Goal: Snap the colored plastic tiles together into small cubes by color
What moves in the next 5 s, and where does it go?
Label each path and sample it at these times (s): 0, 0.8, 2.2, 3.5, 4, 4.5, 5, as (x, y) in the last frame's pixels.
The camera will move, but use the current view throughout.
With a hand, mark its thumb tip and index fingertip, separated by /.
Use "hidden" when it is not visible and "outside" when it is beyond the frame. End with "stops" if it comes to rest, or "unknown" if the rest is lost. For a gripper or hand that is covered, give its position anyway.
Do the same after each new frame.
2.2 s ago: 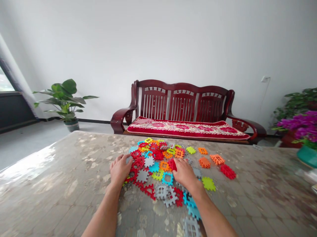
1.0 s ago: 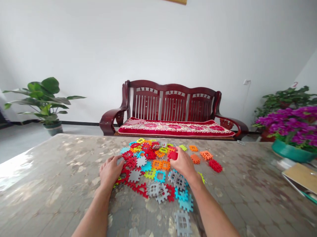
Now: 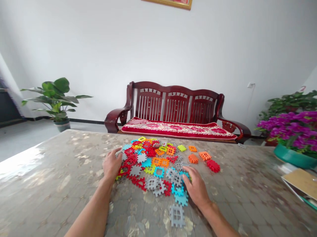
left hand: (120, 152)/(121, 149) (121, 162)/(119, 158) (124, 164)/(121, 158) (124, 163)/(122, 158) (125, 163)/(123, 157) (126, 163)/(123, 157) (127, 164)/(125, 158)
right hand: (187, 174)/(184, 167) (181, 176)/(176, 173) (182, 176)/(178, 174) stops

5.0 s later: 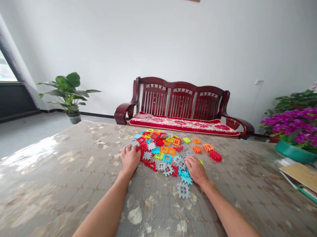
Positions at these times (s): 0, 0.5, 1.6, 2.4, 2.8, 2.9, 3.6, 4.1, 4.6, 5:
red window tile: (175, 170) (175, 170) (175, 170) (175, 170) (175, 170) (175, 170) (175, 170) (173, 171) (173, 170) (183, 161)
left hand: (139, 150)/(137, 146) (154, 155)/(154, 150) (170, 179)/(170, 165) (167, 178)/(168, 166) (167, 179)/(168, 166) (168, 180)/(168, 167) (164, 175)/(168, 168) (159, 171)/(167, 162) (155, 170)/(164, 160) (152, 169)/(163, 160)
right hand: (187, 161)/(183, 162) (186, 164)/(182, 162) (183, 166)/(179, 163) (181, 168)/(178, 163) (182, 168)/(178, 164) (183, 168)/(178, 164) (176, 176)/(173, 166) (172, 175)/(172, 168) (172, 175)/(170, 164) (184, 164)/(183, 154)

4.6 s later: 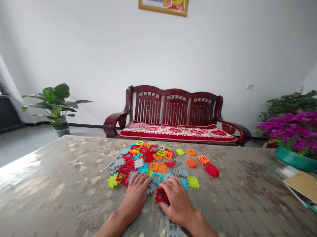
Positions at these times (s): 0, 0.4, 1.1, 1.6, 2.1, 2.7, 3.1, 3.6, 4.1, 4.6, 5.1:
red window tile: (161, 196) (173, 182) (212, 169) (212, 168) (214, 169) (214, 169) (214, 169) (214, 169) (214, 169) hidden hidden
red lattice tile: (169, 155) (169, 155) (169, 155) (169, 155) (169, 155) (169, 155) (174, 156) (178, 162) (192, 158) (211, 167) (213, 167)
left hand: (141, 195)/(153, 180) (138, 195)/(152, 180) (150, 193)/(153, 181) (152, 194)/(154, 180) (118, 168)/(119, 163) (118, 169)/(119, 163) (118, 169)/(119, 163) (120, 168)/(119, 163) stops
right hand: (160, 203)/(158, 187) (175, 186)/(173, 173) (211, 169)/(216, 161) (210, 169)/(217, 162) (192, 167)/(190, 162) (173, 153)/(169, 149) (177, 154)/(175, 150) (178, 164)/(179, 156) (193, 162)/(195, 151) (212, 169)/(217, 159) (212, 169)/(217, 159)

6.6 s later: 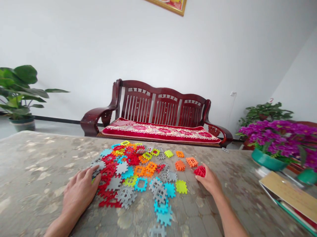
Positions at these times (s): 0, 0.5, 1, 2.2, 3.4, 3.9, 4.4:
right hand: (198, 175)/(203, 164) (197, 172)/(202, 163) (197, 171)/(203, 162) (135, 165)/(132, 159) (138, 166)/(134, 157) (134, 170)/(136, 160) (140, 163)/(138, 160)

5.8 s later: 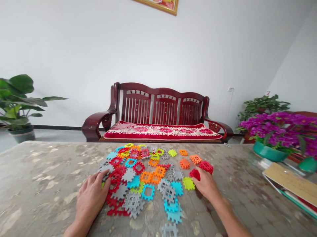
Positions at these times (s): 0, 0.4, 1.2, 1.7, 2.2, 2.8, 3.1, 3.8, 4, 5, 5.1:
solid red tile: (195, 174) (195, 173) (195, 175) (195, 175) (194, 174) (196, 170) (206, 167) stops
right hand: (195, 177)/(195, 168) (196, 174)/(195, 165) (204, 166)/(209, 160) (203, 167)/(202, 161) (196, 177)/(194, 172) (197, 173)/(197, 162) (210, 165)/(217, 156) (208, 163)/(210, 157) (193, 170)/(191, 164) outside/(156, 231) outside/(152, 231)

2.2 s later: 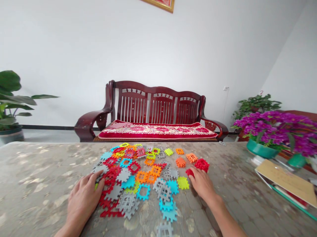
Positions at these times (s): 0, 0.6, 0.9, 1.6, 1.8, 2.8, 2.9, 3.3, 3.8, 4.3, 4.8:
solid red tile: (190, 172) (192, 168) (201, 165) stops
red frame tile: hidden hidden hidden hidden (133, 166) (133, 166) (133, 166) (133, 166) (129, 164) (166, 165) (175, 173)
right hand: (191, 175)/(189, 170) (193, 171)/(193, 160) (205, 163)/(212, 155) (204, 161)/(206, 155) (189, 168)/(186, 162) outside/(150, 231) outside/(147, 231) (140, 191)/(142, 196) (129, 168)/(130, 165) (167, 161)/(164, 155) (173, 178)/(172, 165)

